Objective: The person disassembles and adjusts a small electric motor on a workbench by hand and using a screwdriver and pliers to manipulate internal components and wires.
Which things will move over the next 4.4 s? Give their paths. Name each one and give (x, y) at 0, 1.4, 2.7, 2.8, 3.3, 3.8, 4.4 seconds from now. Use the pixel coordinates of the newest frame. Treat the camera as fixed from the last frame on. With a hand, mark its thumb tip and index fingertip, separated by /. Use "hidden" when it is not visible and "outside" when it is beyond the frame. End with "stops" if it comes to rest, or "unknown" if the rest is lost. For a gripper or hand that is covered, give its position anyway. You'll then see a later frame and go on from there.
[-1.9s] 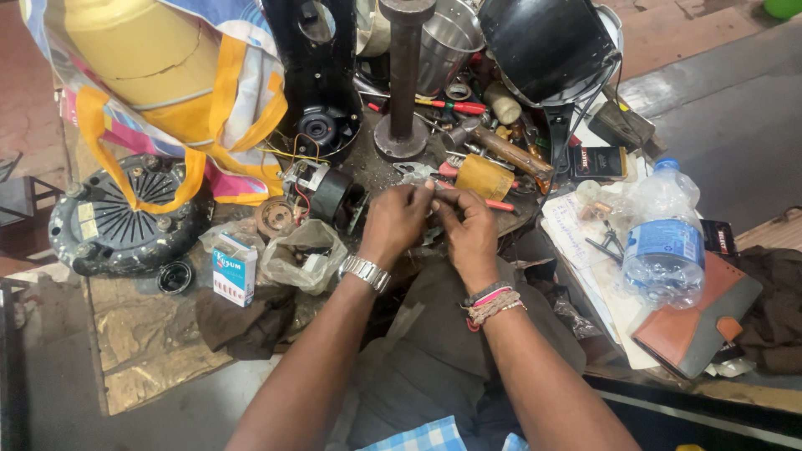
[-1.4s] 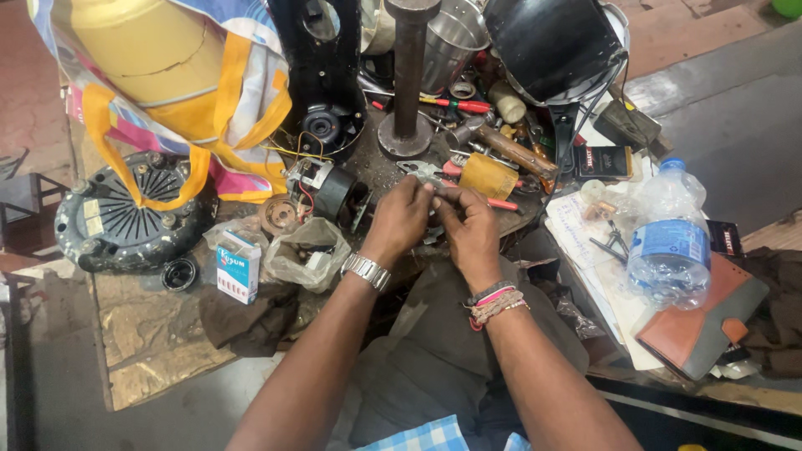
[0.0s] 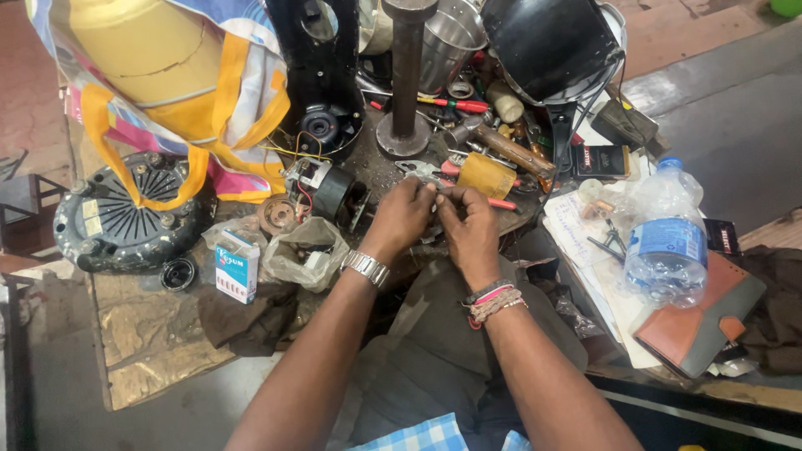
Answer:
round metal motor end bracket: (431, 213) (429, 206) (427, 207) (423, 203) (425, 203) (428, 165) (440, 184)
left hand: (430, 185)/(420, 193) (423, 190)/(406, 200) (417, 190)/(396, 189) (415, 201)/(398, 194) (424, 216)/(417, 201) (405, 180)/(414, 173) (417, 191)/(417, 191)
right hand: (440, 200)/(445, 197) (450, 195)/(452, 191) (450, 193)/(451, 190) (453, 192)/(455, 188) (462, 189)/(463, 187) (467, 189)/(470, 183) (439, 202)/(439, 191)

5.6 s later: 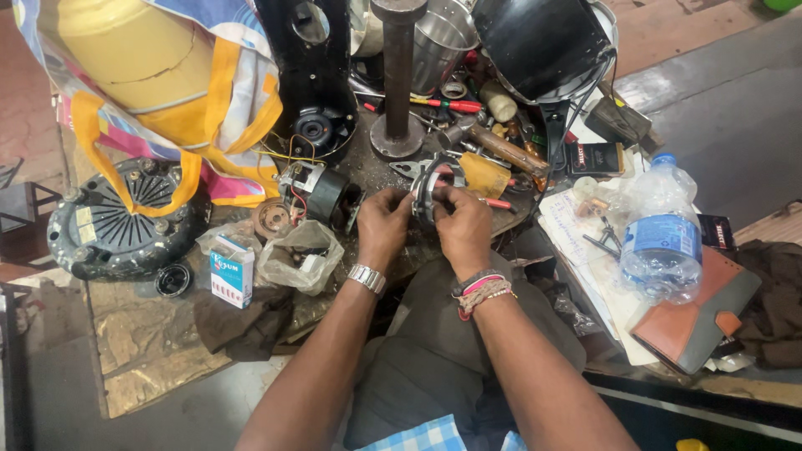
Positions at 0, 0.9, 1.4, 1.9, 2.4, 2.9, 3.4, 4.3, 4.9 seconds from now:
left hand: (413, 194)/(410, 198) (411, 194)/(407, 201) (410, 195)/(406, 197) (407, 195)/(414, 193) (405, 200)/(413, 194) (404, 203)/(408, 197) (406, 196)/(406, 194) (423, 209)/(416, 201) (416, 198)/(397, 192)
right hand: (435, 205)/(434, 193) (430, 208)/(434, 197) (430, 206)/(431, 202) (453, 205)/(449, 185) (448, 211)/(445, 182) (449, 210)/(445, 179) (446, 214)/(445, 180) (464, 198)/(464, 191) (469, 209)/(466, 190)

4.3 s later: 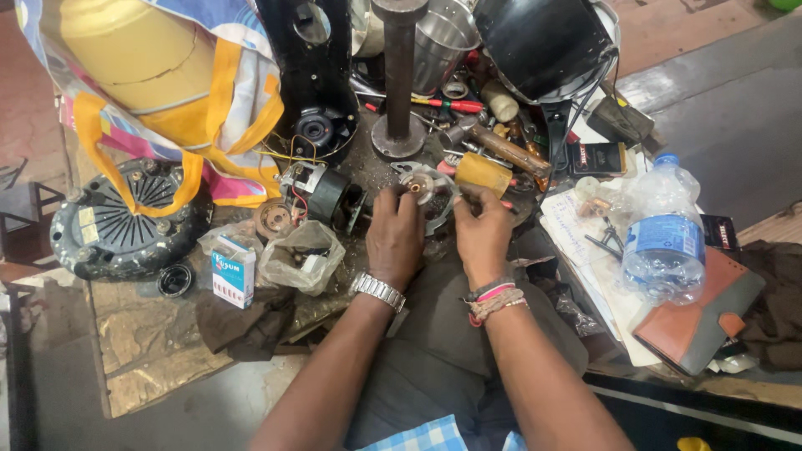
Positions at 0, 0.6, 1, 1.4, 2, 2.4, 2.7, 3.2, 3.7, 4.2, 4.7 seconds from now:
round metal motor end bracket: (424, 197) (426, 202) (420, 208) stops
screwdriver with amber handle: hidden hidden (540, 179) (550, 180) (702, 80) (500, 137) (480, 143) (473, 147) (460, 151) (433, 144) (442, 141)
left hand: (422, 209)/(415, 202) (415, 198)/(396, 193) (408, 202)/(406, 201) (407, 201)/(408, 199) (418, 207)/(416, 202) (417, 208)/(409, 195) stops
right hand: (463, 198)/(463, 192) (468, 209)/(465, 190) (574, 175)/(582, 165) (543, 191)/(562, 172) (712, 81)/(726, 58) (511, 128)/(550, 52) (479, 137)/(512, 69) (475, 139)/(504, 70) (446, 152)/(466, 82) (433, 147)/(407, 83) (422, 145)/(429, 70)

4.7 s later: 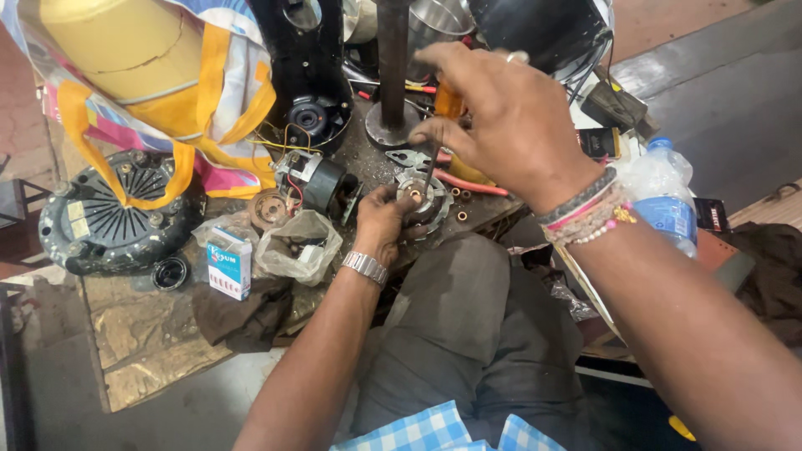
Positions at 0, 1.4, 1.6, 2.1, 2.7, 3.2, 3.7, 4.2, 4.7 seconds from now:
right hand: (420, 130)/(428, 52) (423, 133)/(428, 56) (437, 117)/(429, 48) (430, 131)/(437, 60) (447, 129)/(417, 80) (425, 127)/(404, 60) (429, 121)/(424, 50) (428, 120)/(443, 89) (452, 111)/(461, 79)

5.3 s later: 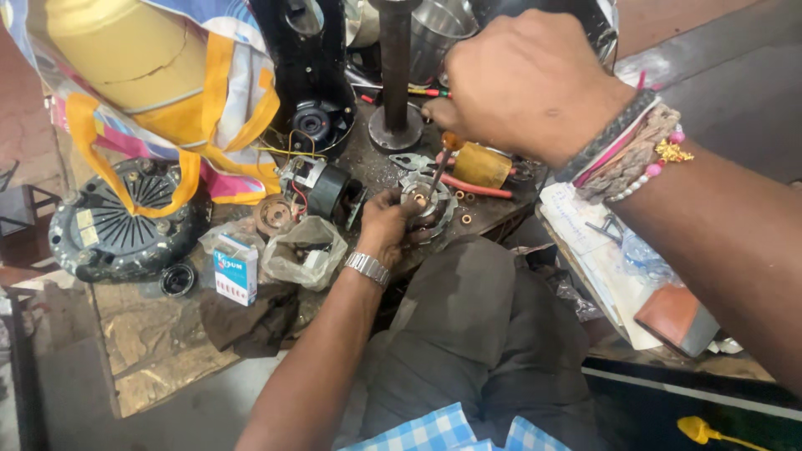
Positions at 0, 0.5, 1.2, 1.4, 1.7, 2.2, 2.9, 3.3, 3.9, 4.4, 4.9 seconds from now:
screwdriver with amber handle: (451, 140) (454, 136) (446, 129) (465, 125) (449, 118) (438, 124) (438, 125) (434, 126) (404, 127) (422, 124) (419, 124)
right hand: (455, 121)/(496, 92) (452, 105)/(497, 87) (434, 113)/(437, 40) (455, 119)/(470, 42) (447, 109)/(456, 30) (428, 122)/(431, 43) (426, 119)/(428, 42) (423, 121)/(422, 48) (404, 135)/(356, 75) (397, 124)/(396, 52) (414, 125)/(386, 55)

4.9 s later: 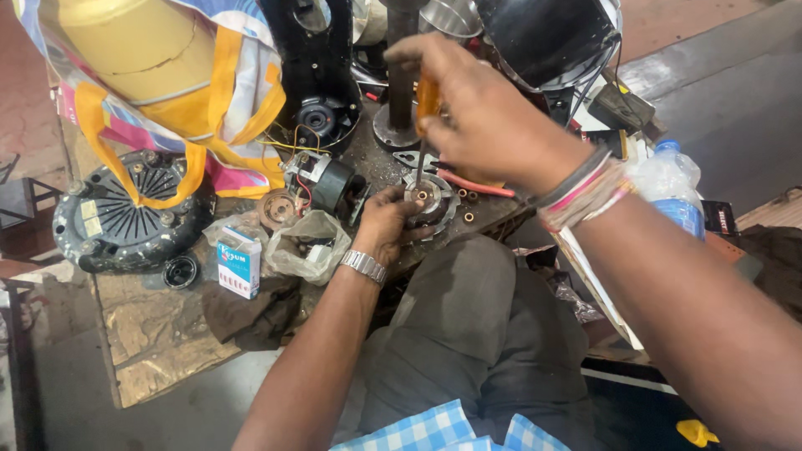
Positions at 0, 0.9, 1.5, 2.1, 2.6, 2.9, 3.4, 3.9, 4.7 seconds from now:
screwdriver with amber handle: (426, 123) (451, 132) (431, 145) (428, 130) (429, 135) (430, 135) (433, 134) (428, 144) (420, 134)
right hand: (420, 124)/(394, 55) (449, 131)/(442, 61) (422, 158)/(410, 86) (406, 146)/(389, 70) (424, 145)/(390, 89) (418, 143)/(400, 86) (420, 147)/(393, 72) (420, 157)/(384, 103) (420, 146)/(396, 82)

